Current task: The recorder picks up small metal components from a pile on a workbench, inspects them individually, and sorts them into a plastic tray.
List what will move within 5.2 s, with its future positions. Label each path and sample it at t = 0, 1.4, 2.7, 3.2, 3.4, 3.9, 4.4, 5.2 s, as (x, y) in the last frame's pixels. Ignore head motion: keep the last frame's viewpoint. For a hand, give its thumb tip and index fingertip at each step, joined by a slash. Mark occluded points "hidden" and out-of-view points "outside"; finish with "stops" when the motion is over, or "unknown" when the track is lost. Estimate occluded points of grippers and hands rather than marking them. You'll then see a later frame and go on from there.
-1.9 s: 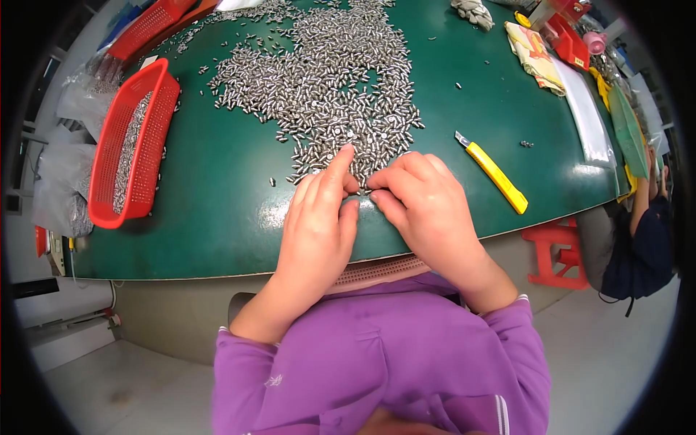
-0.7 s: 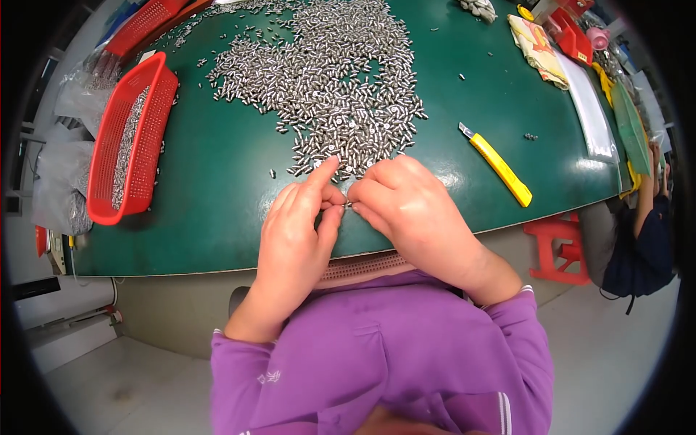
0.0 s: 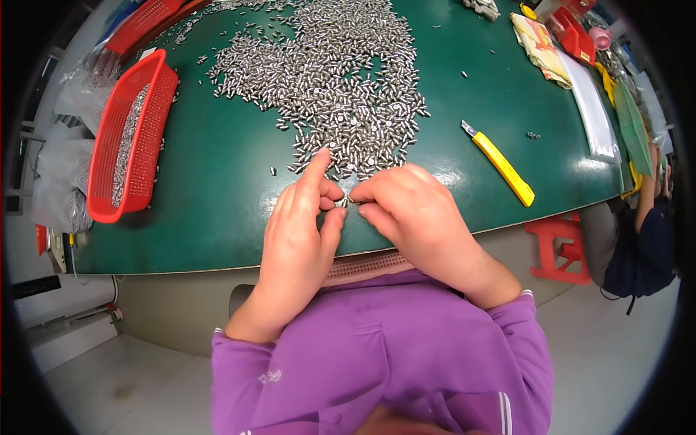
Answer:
left hand: (334, 212)/(328, 150) (328, 217)/(324, 155) (320, 201)/(321, 149) (317, 199)/(310, 146) (312, 194)/(305, 144) (315, 194)/(297, 142) (333, 198)/(321, 141) (348, 199)/(353, 143)
right hand: (368, 212)/(364, 197) (355, 216)/(358, 203) (381, 193)/(388, 187) (524, 109)/(530, 102) (525, 94)/(529, 88) (466, 74)/(464, 64) (407, 197)/(403, 186) (384, 198)/(378, 186)

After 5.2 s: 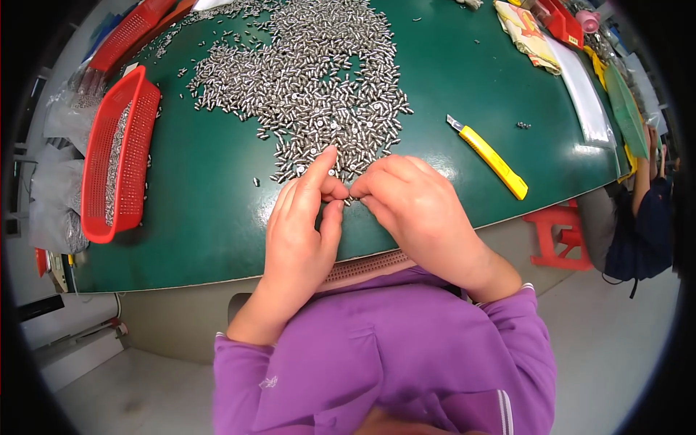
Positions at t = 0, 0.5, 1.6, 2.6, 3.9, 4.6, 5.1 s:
left hand: (335, 204)/(334, 148) (338, 209)/(330, 146) (327, 212)/(330, 152) (327, 221)/(323, 158) (325, 222)/(316, 152) (335, 220)/(323, 153) (331, 219)/(319, 154)
right hand: (371, 201)/(363, 190) (367, 197)/(354, 181) (357, 209)/(346, 188) (361, 217)/(345, 186) (362, 214)/(343, 174) stops

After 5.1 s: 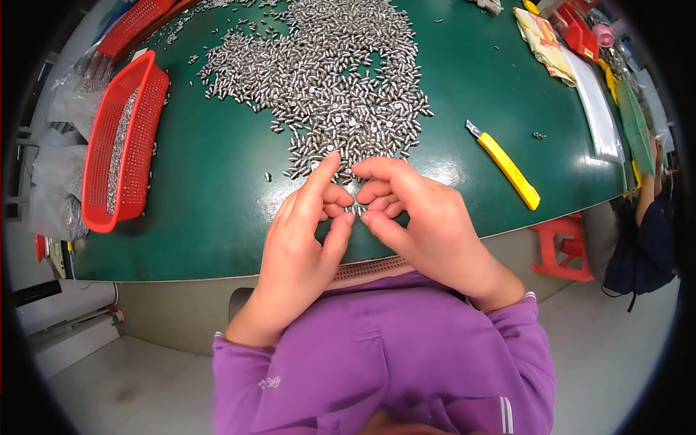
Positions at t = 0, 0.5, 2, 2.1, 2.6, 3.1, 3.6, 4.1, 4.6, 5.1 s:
small bunch of silver metal pins: (357, 210) (358, 215) (355, 213) (355, 213) (354, 213) (355, 214) (355, 214) (383, 266) hidden hidden
right hand: (371, 216)/(362, 170) (367, 219)/(357, 178) (378, 219)/(362, 197) (379, 218)/(364, 200) (377, 212)/(371, 205) (374, 222)/(376, 207) (362, 232)/(353, 198) (382, 271)/(373, 253) (378, 193)/(379, 180) (371, 202)/(369, 189)

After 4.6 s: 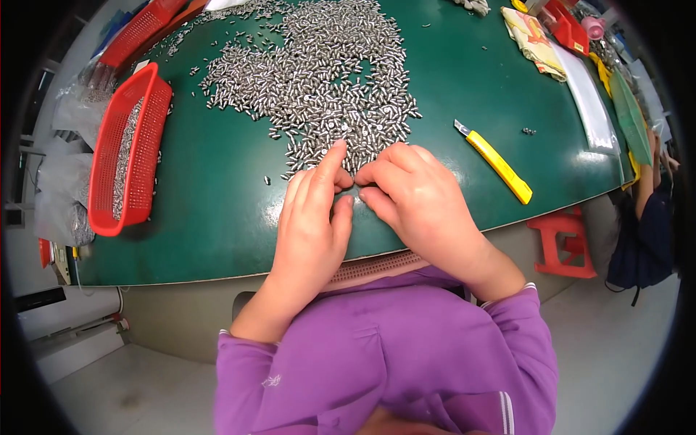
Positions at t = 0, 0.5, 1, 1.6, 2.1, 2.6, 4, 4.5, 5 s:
left hand: (343, 199)/(341, 141) (338, 201)/(335, 145) (338, 203)/(333, 146) (334, 207)/(328, 151) (336, 204)/(323, 149) (338, 202)/(323, 146) (330, 204)/(316, 148) (331, 201)/(318, 147) (334, 205)/(323, 152)
right hand: (372, 193)/(372, 181) (365, 202)/(362, 190) (360, 206)/(359, 193) (365, 211)/(368, 199) (363, 202)/(358, 185) (363, 192)/(361, 182) (358, 206)/(362, 192) stops

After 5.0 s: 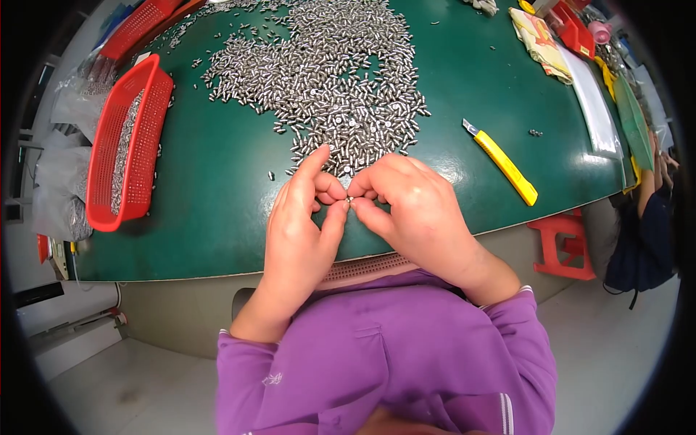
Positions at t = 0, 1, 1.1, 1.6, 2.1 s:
small bunch of silver metal pins: (349, 199) (339, 205) (349, 222) hidden hidden
left hand: (338, 203)/(329, 148) (319, 204)/(299, 137) (318, 205)/(300, 139) (349, 198)/(347, 136) (350, 206)/(354, 144)
right hand: (363, 201)/(363, 190) (354, 213)/(352, 198) (361, 228)/(362, 217) (389, 189)/(388, 174) (384, 201)/(387, 190)

